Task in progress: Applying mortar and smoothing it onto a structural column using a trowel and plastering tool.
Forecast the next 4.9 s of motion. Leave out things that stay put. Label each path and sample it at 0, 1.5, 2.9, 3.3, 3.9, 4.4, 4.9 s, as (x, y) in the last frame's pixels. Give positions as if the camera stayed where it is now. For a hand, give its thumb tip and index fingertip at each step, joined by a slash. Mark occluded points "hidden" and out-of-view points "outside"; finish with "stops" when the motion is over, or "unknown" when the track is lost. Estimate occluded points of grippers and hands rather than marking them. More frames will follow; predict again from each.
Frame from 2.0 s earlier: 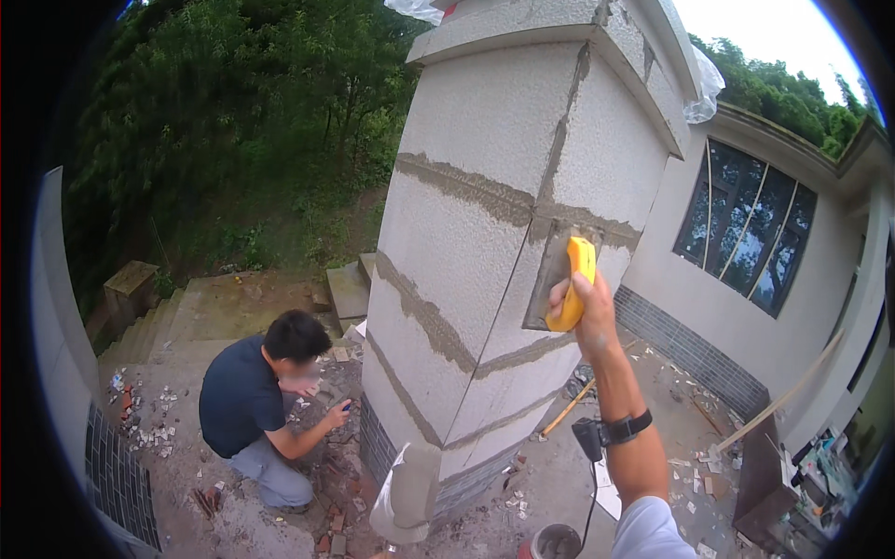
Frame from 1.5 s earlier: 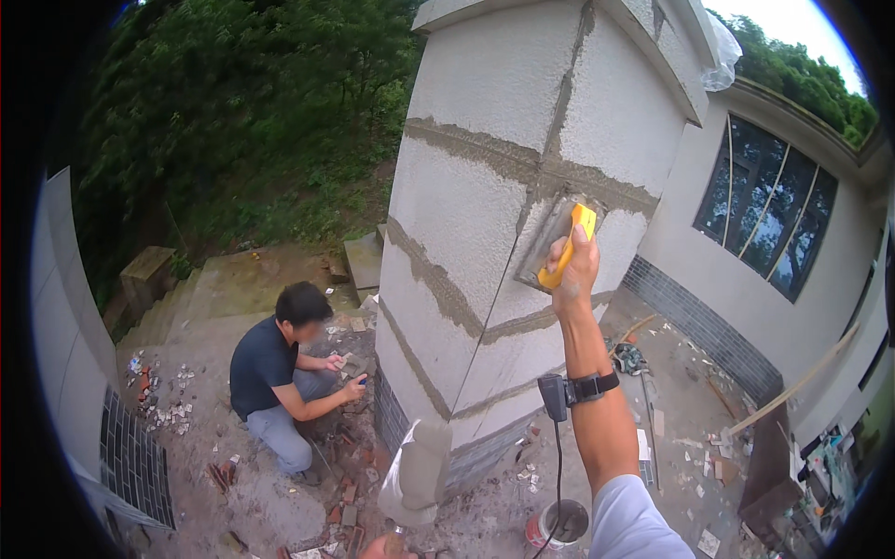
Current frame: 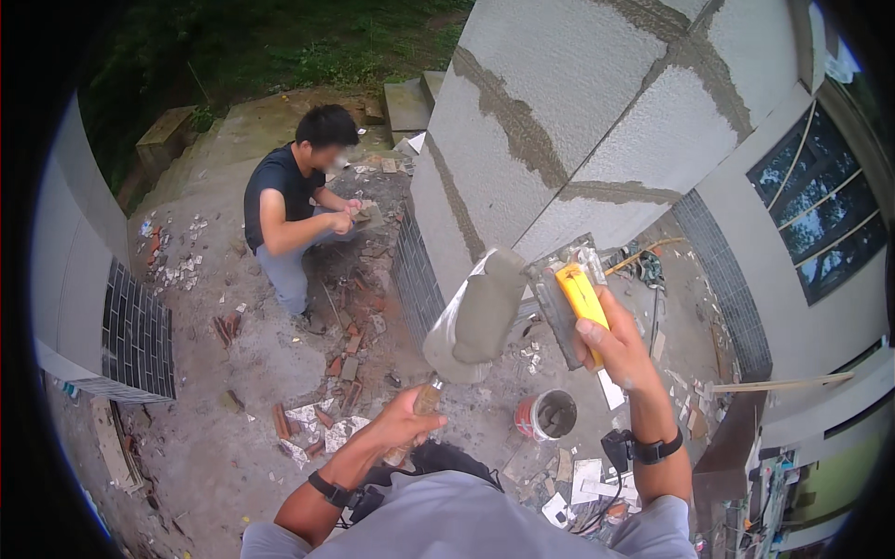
yellow-handled grout float: (575, 300) (578, 213) (579, 132) (646, 110) (622, 166) (526, 234) (587, 255)
wooden-handled mortar trowel: (471, 324) (389, 335) (394, 329) (395, 325) (394, 331) (399, 333) (416, 328)
left hand: (446, 422)/(442, 410) (392, 436)/(379, 427) (390, 429)/(383, 417) (390, 424)/(383, 407) (396, 435)/(385, 426) (405, 434)/(393, 427) (415, 424)/(414, 409)
right hand: (584, 319)/(576, 303) (573, 220)/(577, 214) (557, 126)/(574, 134) (639, 105)/(636, 120) (608, 167)/(608, 173) (520, 248)/(529, 234) (578, 259)/(583, 252)

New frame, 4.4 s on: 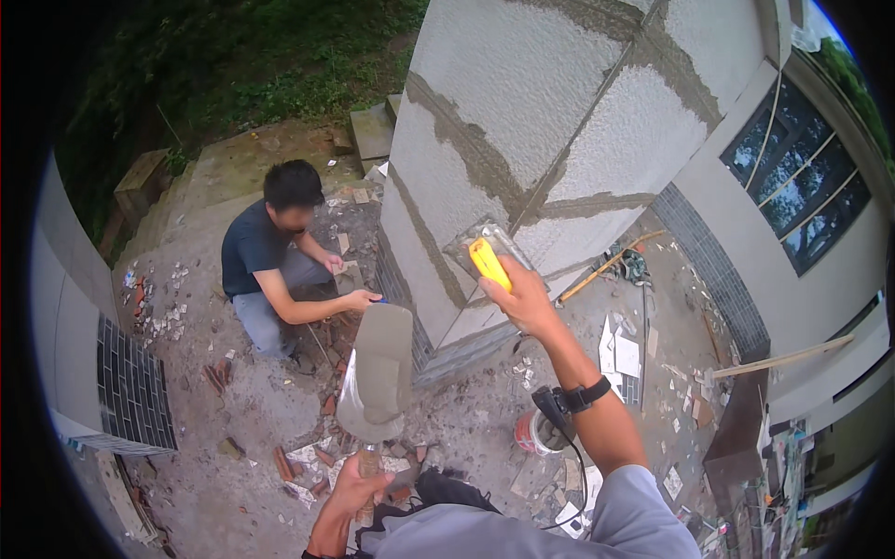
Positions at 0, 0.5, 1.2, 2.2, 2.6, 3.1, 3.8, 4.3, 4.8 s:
yellow-handled grout float: (491, 266) (558, 277) (522, 284) (517, 301) (495, 306) (496, 284) (493, 285) (481, 306) (490, 329)
wooden-handled mortar trowel: (376, 379) (393, 371) (391, 371) (391, 380) (388, 379) (386, 376) (382, 384) (380, 391) (382, 392)
left hand: (395, 476)/(383, 470) (404, 465)/(402, 450) (406, 463)/(401, 451) (408, 469)/(395, 461) (405, 468)/(393, 461) (405, 465)/(394, 457) (398, 473)/(390, 461) (397, 478)/(388, 470) (400, 478)/(389, 472)
right hand: (485, 282)/(494, 264) (549, 282)/(554, 273) (512, 307)/(524, 291) (506, 324)/(516, 306) (484, 327)/(492, 305) (487, 307)/(496, 288) (474, 296)/(492, 284) (460, 319)/(479, 310) (471, 346)/(488, 335)

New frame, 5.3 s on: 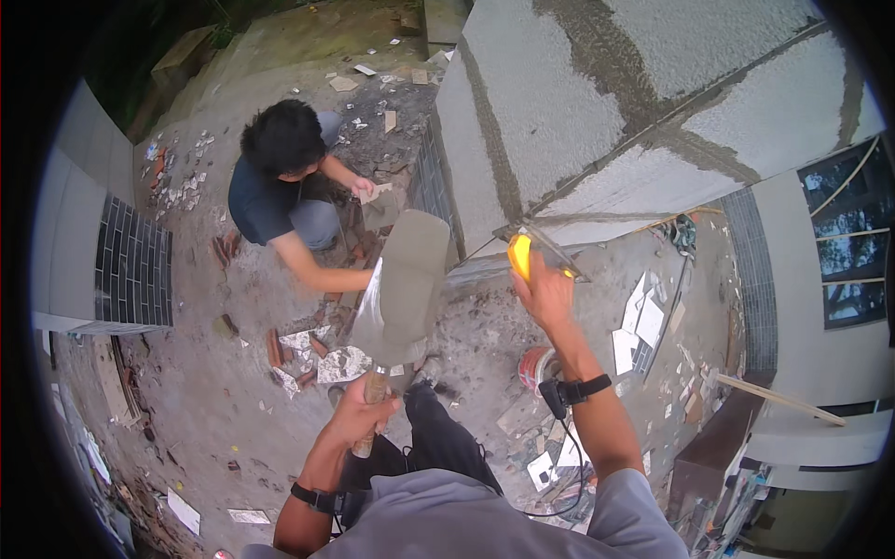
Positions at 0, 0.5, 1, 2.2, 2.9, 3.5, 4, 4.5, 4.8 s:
yellow-handled grout float: (534, 253) (535, 251) (528, 257) (501, 341) (498, 260) (450, 326) (461, 317) (486, 268) (495, 257)
wooden-handled mortar trowel: (400, 296) (420, 282) (424, 307) (424, 331) (413, 310) (422, 309) (440, 324) (412, 307) (407, 306)
left hand: (399, 404)/(389, 394) (423, 383)/(413, 371) (416, 402)/(413, 384) (406, 411)/(401, 400) (392, 364)/(389, 357) (405, 360)/(403, 352) (408, 365)/(410, 354) (394, 359)/(392, 351) (391, 358)/(387, 351)
right hand: (513, 275)/(532, 262) (518, 273)/(532, 256) (516, 275)/(528, 261) (495, 358)/(505, 346) (488, 273)/(504, 262) (450, 333)/(453, 324) (461, 319)/(466, 319) (477, 266)/(489, 260) (487, 255)/(498, 249)

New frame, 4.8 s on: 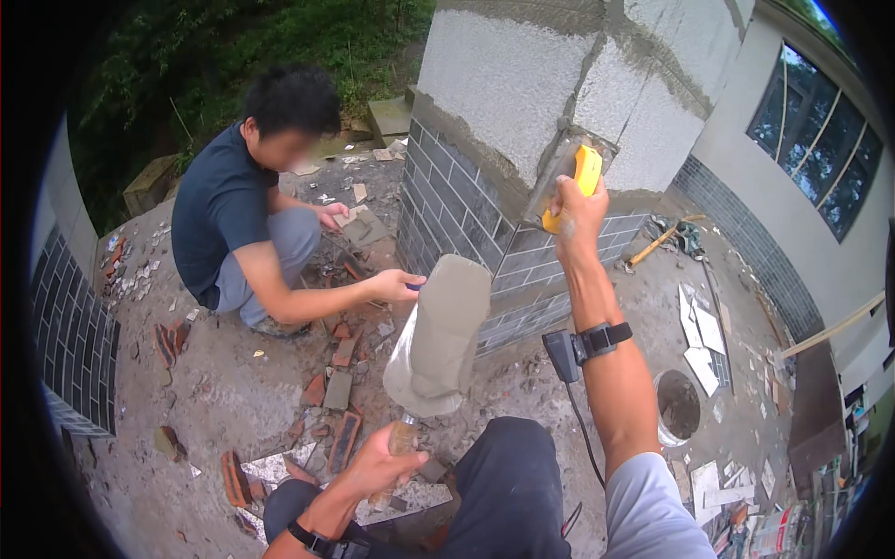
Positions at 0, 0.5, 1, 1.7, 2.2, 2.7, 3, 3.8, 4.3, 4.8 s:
yellow-handled grout float: (573, 182) (550, 225) (536, 252) (488, 344) (577, 158) (501, 170) (510, 225) (485, 297) (531, 275) (528, 314)
wooden-handled mortar trowel: (438, 342) (440, 347) (413, 336) (432, 330) (419, 317) (405, 313) (401, 307) (417, 312) (425, 319) (408, 330)
left hand: (428, 457)/(416, 446) (429, 460)/(418, 448) (414, 455)/(403, 441) (428, 444)/(418, 434) (425, 427)/(415, 417) (415, 423)/(406, 415) (413, 420)/(404, 411) (422, 425)/(412, 414) (422, 429)/(413, 418) (406, 431)/(397, 420)
right hand: (561, 178)/(573, 171) (533, 225)/(546, 224) (520, 256)/(533, 251) (492, 345)/(485, 339) (563, 176)/(576, 160) (488, 179)/(505, 176) (497, 236)/(520, 233) (452, 311)/(467, 300) (522, 294)/(530, 273) (519, 337)/(524, 316)

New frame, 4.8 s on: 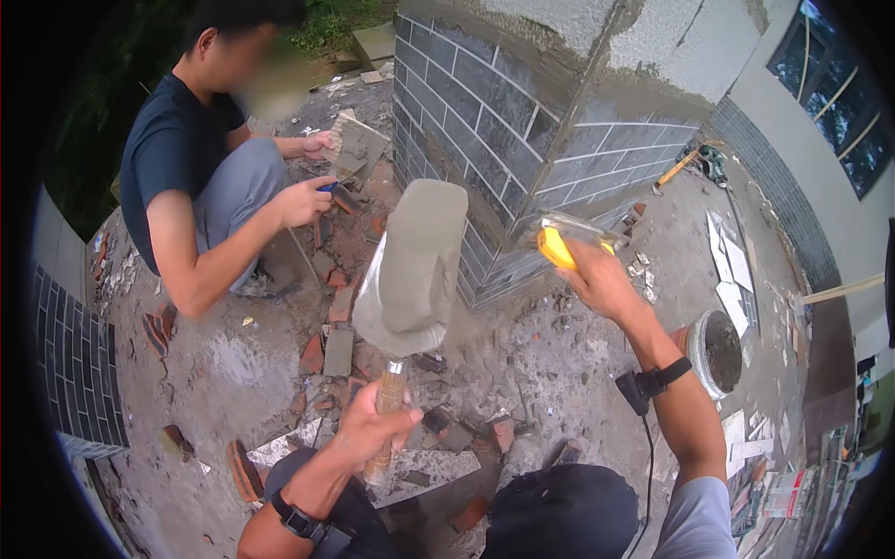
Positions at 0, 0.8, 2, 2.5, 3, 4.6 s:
yellow-handled grout float: (571, 242) (487, 254) (548, 283) (566, 272) (472, 288) (511, 284)
wooden-handled mortar trowel: (411, 277) (411, 286) (390, 298) (395, 302) (390, 307) (397, 310)
left hand: (422, 419)/(408, 403) (422, 428)/(408, 412) (404, 441)/(388, 426) (409, 445)/(394, 428) stops
right hand: (560, 273)/(565, 245) (461, 271)/(479, 253) (540, 307)/(546, 283) (555, 293)/(562, 273) (452, 306)/(464, 287) (509, 309)/(511, 290)

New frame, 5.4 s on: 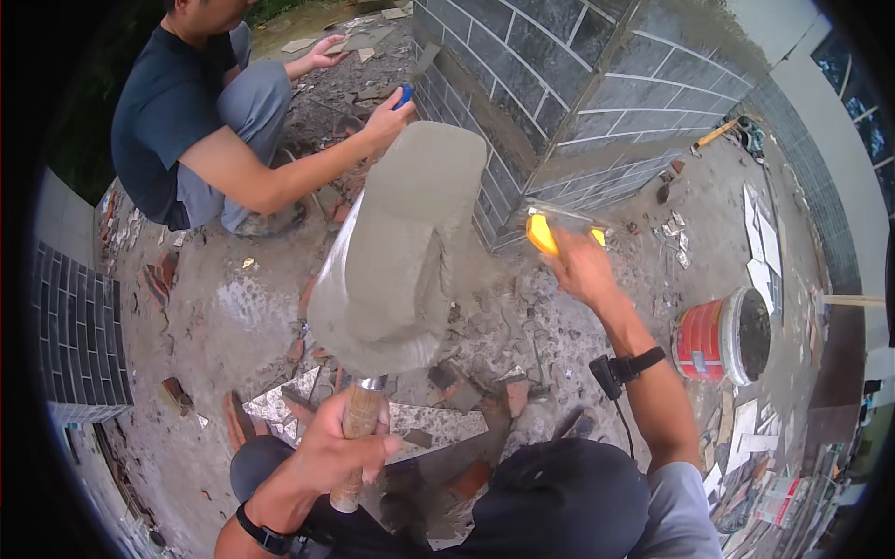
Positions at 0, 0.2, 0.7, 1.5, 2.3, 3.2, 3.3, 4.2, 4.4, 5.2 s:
yellow-handled grout float: (558, 229) (547, 243) (507, 270) (542, 284) (535, 265) (487, 257) (481, 256) (496, 257) (514, 271) (576, 358)
wooden-handled mortar trowel: (396, 257) (391, 261) (382, 268) (381, 246) (375, 251) (377, 254) (374, 255) (348, 262) (372, 262) (449, 265)
right hand: (549, 260)/(559, 236) (530, 268)/(543, 253) (520, 266)/(510, 266) (530, 307)/(540, 290) (513, 282)/(526, 270) (475, 271)/(492, 257) (468, 272)/(485, 258) (479, 277)/(495, 256) (506, 297)/(516, 267) (594, 357)/(574, 359)

